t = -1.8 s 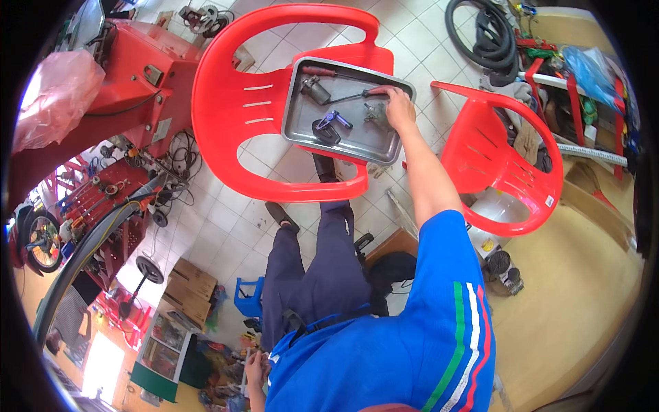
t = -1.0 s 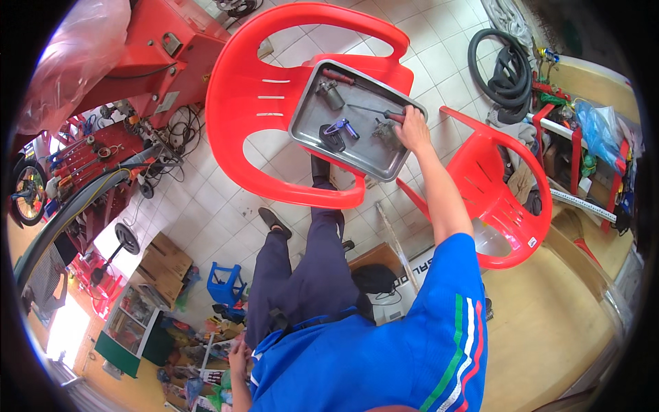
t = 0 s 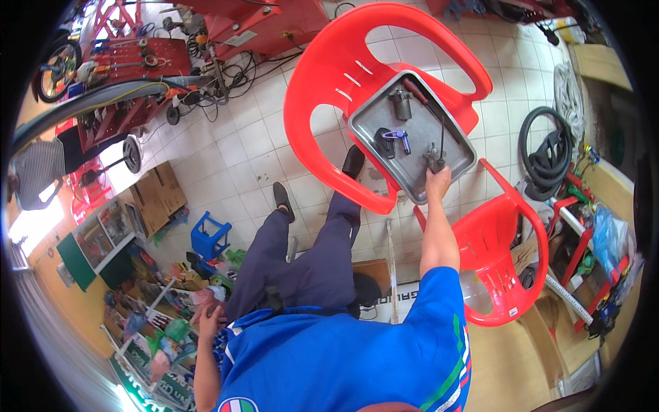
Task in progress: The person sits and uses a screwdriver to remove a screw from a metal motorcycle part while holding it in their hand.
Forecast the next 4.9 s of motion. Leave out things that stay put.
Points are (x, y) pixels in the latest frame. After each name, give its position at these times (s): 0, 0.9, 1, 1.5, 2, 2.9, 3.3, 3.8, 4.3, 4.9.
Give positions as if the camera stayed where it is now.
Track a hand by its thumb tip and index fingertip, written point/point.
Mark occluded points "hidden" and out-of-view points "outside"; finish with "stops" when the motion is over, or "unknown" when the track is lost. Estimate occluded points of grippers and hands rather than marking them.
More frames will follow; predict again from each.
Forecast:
long screwdriver with red and black handle: (442, 147) (227, 227) (200, 237) (153, 256) (136, 209) hidden hidden hidden (195, 254) (163, 190)
cylindrical metal starter motor: (433, 159) (230, 240) (208, 251) (166, 271) (140, 265) (125, 254) (128, 263) (121, 261) (145, 245) (198, 228)
left hand: (219, 308)/(213, 303) (220, 267)/(224, 261) (211, 273)/(212, 264) (163, 271)/(170, 260) (136, 264)/(139, 257) (122, 247)/(126, 246) (125, 256)/(130, 256) (121, 258)/(124, 254) (149, 249)/(152, 241) (202, 226)/(204, 227)
right hand: (427, 168)/(438, 167) (237, 255)/(246, 250) (219, 266)/(223, 259) (169, 282)/(171, 271) (142, 224)/(148, 221) (217, 274)/(222, 274) (205, 285)/(207, 285) (194, 289)/(196, 292) (193, 262)/(196, 266) (162, 199)/(168, 201)

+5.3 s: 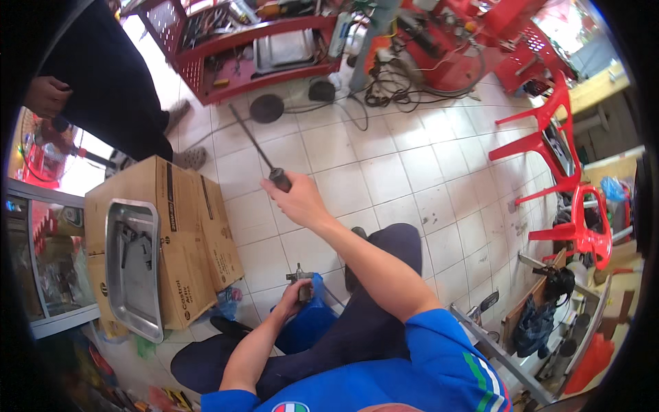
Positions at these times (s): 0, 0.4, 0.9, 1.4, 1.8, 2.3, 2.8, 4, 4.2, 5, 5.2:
long screwdriver with red and black handle: (266, 160) (442, 265) (413, 283) (414, 283) (430, 234) (386, 137) (271, 210) (267, 249) (264, 249) stops
cylindrical metal starter motor: (302, 284) (277, 272) (284, 275) (291, 278) (297, 281) (263, 249) (230, 255) (202, 255) (199, 257) stops
left hand: (307, 278)/(310, 282) (283, 270)/(287, 267) (282, 289)/(284, 291) (309, 305)/(307, 305) (308, 277)/(303, 275) (257, 235)/(270, 235) (190, 245)/(232, 230) (164, 252)/(195, 234) (163, 255)/(192, 236) (161, 260)/(186, 239) (160, 261)/(185, 239)
right hand: (265, 181)/(275, 189) (423, 271)/(426, 277) (401, 288)/(405, 294) (401, 288)/(405, 296) (422, 246)/(421, 252) (375, 152)/(382, 160) (283, 240)/(284, 230) (293, 269)/(290, 249) stops

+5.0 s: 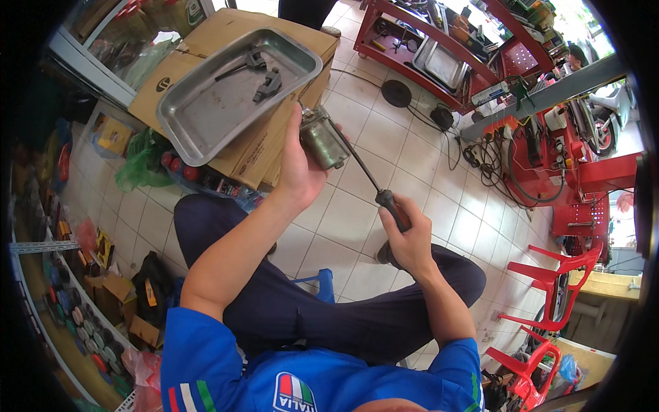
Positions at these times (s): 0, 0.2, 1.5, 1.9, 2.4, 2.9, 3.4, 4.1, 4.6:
long screwdriver with red and black handle: (372, 180) (372, 179) (355, 187) (365, 177) (360, 179) (359, 183) (349, 186) (358, 183) (354, 182)
cylindrical metal starter motor: (322, 138) (323, 138) (317, 135) (317, 135) (316, 135) (317, 135) (311, 134) (300, 127) (305, 129)
left hand: (292, 107)/(327, 115) (291, 107)/(327, 115) (291, 105)/(324, 115) (290, 105)/(321, 112) (290, 105)/(325, 113) (285, 103)/(327, 107) (301, 111)/(320, 109) (280, 94)/(316, 94) (284, 97)/(320, 96)
right hand: (383, 212)/(388, 197) (383, 211)/(389, 196) (354, 239)/(349, 223) (365, 219)/(375, 202) (361, 224)/(374, 202) (354, 229)/(365, 210) (346, 238)/(355, 215) (361, 240)/(369, 222) (357, 239)/(363, 226)

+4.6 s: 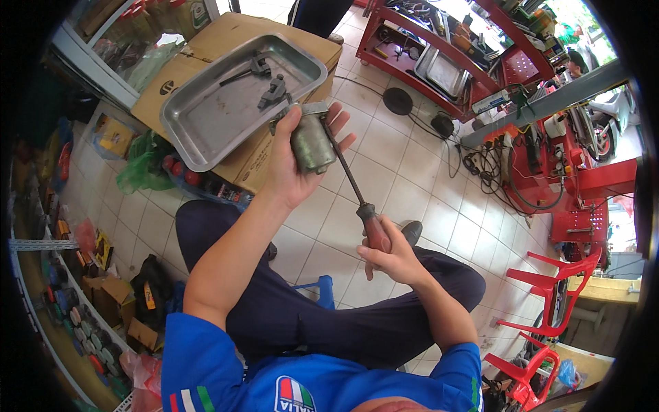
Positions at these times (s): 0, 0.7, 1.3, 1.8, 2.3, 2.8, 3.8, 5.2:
long screwdriver with red and black handle: (356, 191) (349, 201) (342, 196) (349, 190) (344, 197) (334, 200) (331, 190) (354, 194)
cylindrical metal starter motor: (310, 138) (309, 145) (311, 148) (311, 146) (314, 150) (311, 150) (297, 141) (310, 142)
left hand: (289, 105)/(325, 105) (289, 119)/(325, 110) (302, 130)/(315, 114) (304, 125)/(321, 118) (307, 125)/(323, 122) (293, 124)/(316, 119) (280, 113)/(306, 111) (273, 109)/(318, 112)
right hand: (359, 248)/(365, 234) (358, 259)/(339, 235) (342, 247)/(339, 222) (348, 240)/(350, 222) (345, 249)/(347, 234) (332, 250)/(332, 236) (336, 247)/(340, 235) (371, 249)/(377, 234)

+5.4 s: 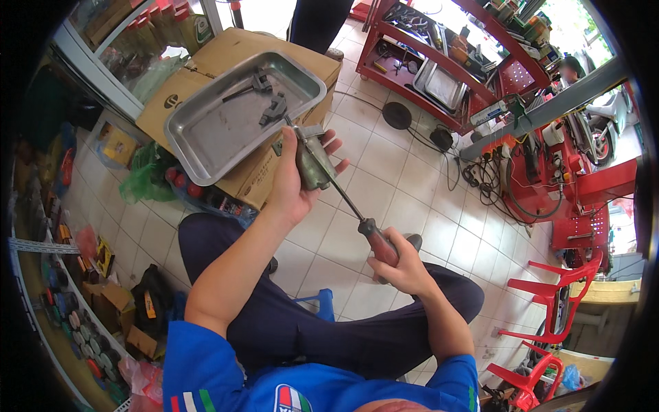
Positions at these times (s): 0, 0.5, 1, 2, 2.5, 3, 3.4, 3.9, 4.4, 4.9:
long screwdriver with red and black handle: (353, 207) (352, 207) (348, 209) (362, 207) (346, 220) (347, 219) (346, 219) (340, 221) (340, 222) (333, 226)
cylindrical metal starter motor: (312, 159) (312, 159) (310, 161) (317, 154) (322, 154) (326, 157) (324, 157) (323, 156) (330, 162) hidden
left hand: (277, 127)/(318, 130) (277, 128)/(318, 131) (297, 133)/(316, 131) (267, 130)/(324, 130) (282, 131)/(323, 131) (287, 134)/(329, 133) (286, 134)/(328, 133) (286, 132)/(326, 132) (296, 137)/(332, 137) unknown
right hand: (369, 262)/(375, 247) (366, 262)/(372, 246) (355, 256)/(365, 235) (362, 264)/(367, 248) (354, 271)/(359, 261) (353, 270)/(360, 260) (353, 270)/(360, 260) (353, 273)/(356, 253) (346, 272)/(350, 250) (339, 278)/(345, 255)

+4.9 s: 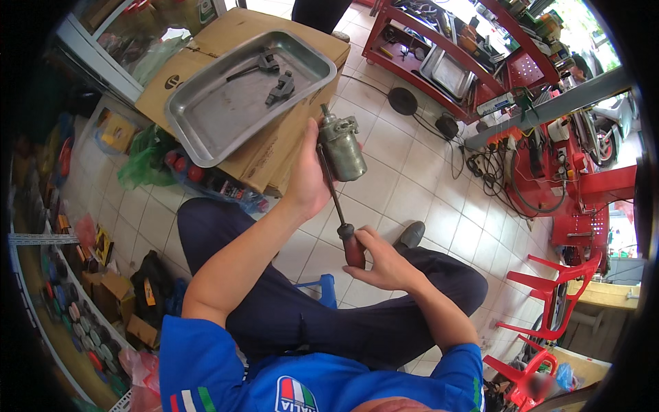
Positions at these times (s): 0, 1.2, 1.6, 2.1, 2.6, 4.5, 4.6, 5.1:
long screwdriver with red and black handle: (340, 211) (349, 202) (344, 204) (341, 208) (343, 201) (371, 190) stops
right hand: (345, 265)/(351, 240) (347, 247)/(356, 225) (350, 250)/(363, 219) (343, 259)/(352, 230) (351, 250)/(359, 223) (372, 242)/(381, 221) stops

